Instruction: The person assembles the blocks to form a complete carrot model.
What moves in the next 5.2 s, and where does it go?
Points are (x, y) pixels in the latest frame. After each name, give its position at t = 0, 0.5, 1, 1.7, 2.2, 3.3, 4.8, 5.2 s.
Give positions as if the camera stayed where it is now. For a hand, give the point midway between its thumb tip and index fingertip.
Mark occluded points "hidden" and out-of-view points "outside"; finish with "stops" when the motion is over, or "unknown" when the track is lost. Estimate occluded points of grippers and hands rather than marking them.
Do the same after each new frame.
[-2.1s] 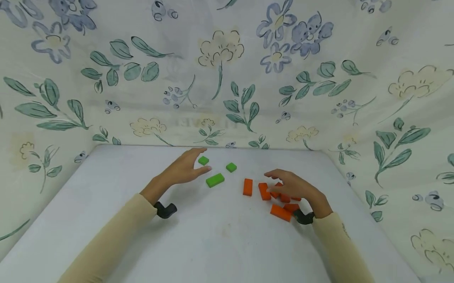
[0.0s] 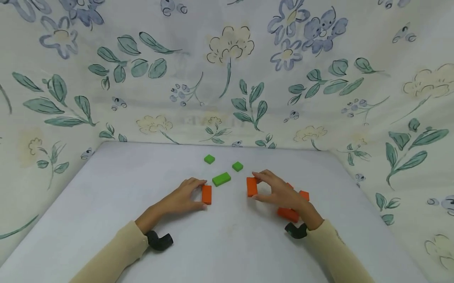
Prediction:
orange rectangular block: (252, 186) (226, 193) (218, 199) stops
orange rectangular block: (289, 186) (289, 186) (289, 186) (289, 186) (289, 186) (289, 186) (259, 187) (241, 194)
right hand: (247, 187) (221, 194) (213, 201) (214, 199) (214, 198) (274, 182) (255, 188) (237, 195)

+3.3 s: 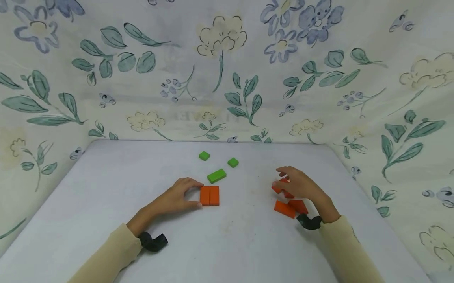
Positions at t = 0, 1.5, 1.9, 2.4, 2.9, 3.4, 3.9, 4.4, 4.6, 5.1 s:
orange rectangular block: (280, 186) (254, 185) (236, 193) (225, 198) (225, 199) (224, 198) stops
right hand: (270, 178) (250, 185) (232, 193) (220, 198) (220, 197) (220, 197) (237, 189) (282, 186) (283, 193) (280, 193)

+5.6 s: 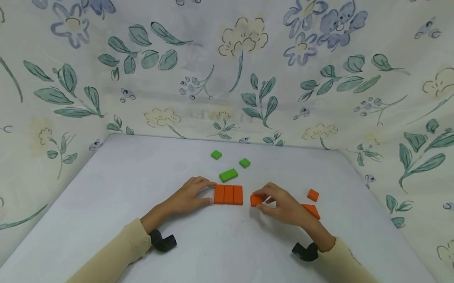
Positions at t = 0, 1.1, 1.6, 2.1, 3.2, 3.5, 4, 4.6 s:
small orange square block: (256, 200) (227, 205) stops
right hand: (251, 201) (223, 207) (221, 208) (221, 209) (234, 199) (278, 195) (306, 194) (308, 195)

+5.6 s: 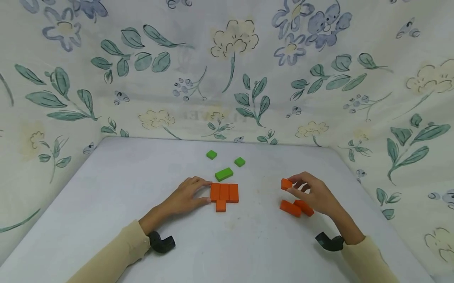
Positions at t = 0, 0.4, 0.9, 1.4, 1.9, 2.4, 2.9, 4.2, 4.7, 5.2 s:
small orange square block: (287, 184) (260, 194) (238, 203) (233, 204) stops
orange rectangular block: (291, 208) (291, 208) (291, 208) (291, 208) (291, 208) (291, 208) (291, 208) (290, 207) (290, 206) (285, 199)
right hand: (284, 187) (258, 196) (235, 204) (229, 206) (227, 207) (227, 207) (234, 202) (292, 212) (292, 211) (286, 205)

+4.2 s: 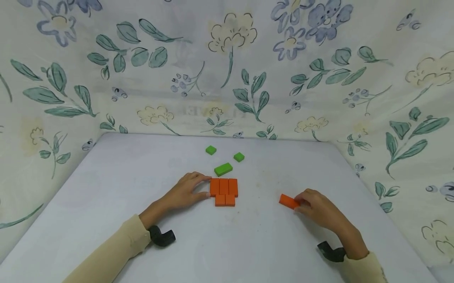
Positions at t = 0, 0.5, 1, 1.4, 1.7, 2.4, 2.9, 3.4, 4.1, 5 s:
orange rectangular block: (289, 202) (289, 201) (284, 194) (261, 197) (241, 204) (226, 209) stops
orange triangular block: (306, 199) (306, 199) (306, 199) (306, 199) (306, 199) (306, 199) (306, 199) (306, 199) (306, 199) (306, 209)
right hand: (291, 207) (291, 206) (285, 200) (261, 201) (241, 207) (226, 210) (226, 212) (226, 212) (232, 200) (296, 198)

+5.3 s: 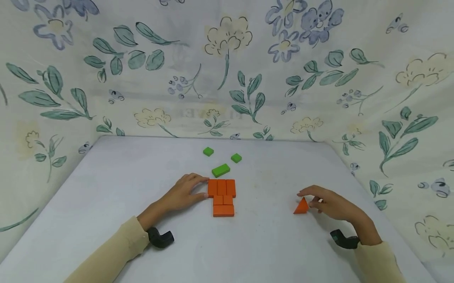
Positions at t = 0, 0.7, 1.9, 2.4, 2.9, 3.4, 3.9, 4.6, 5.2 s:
orange triangular block: (302, 207) (292, 210) (234, 213) (227, 215) stops
right hand: (300, 201) (295, 212) (237, 214) (230, 217) (228, 217) (227, 217) (226, 217) (235, 204) (228, 164)

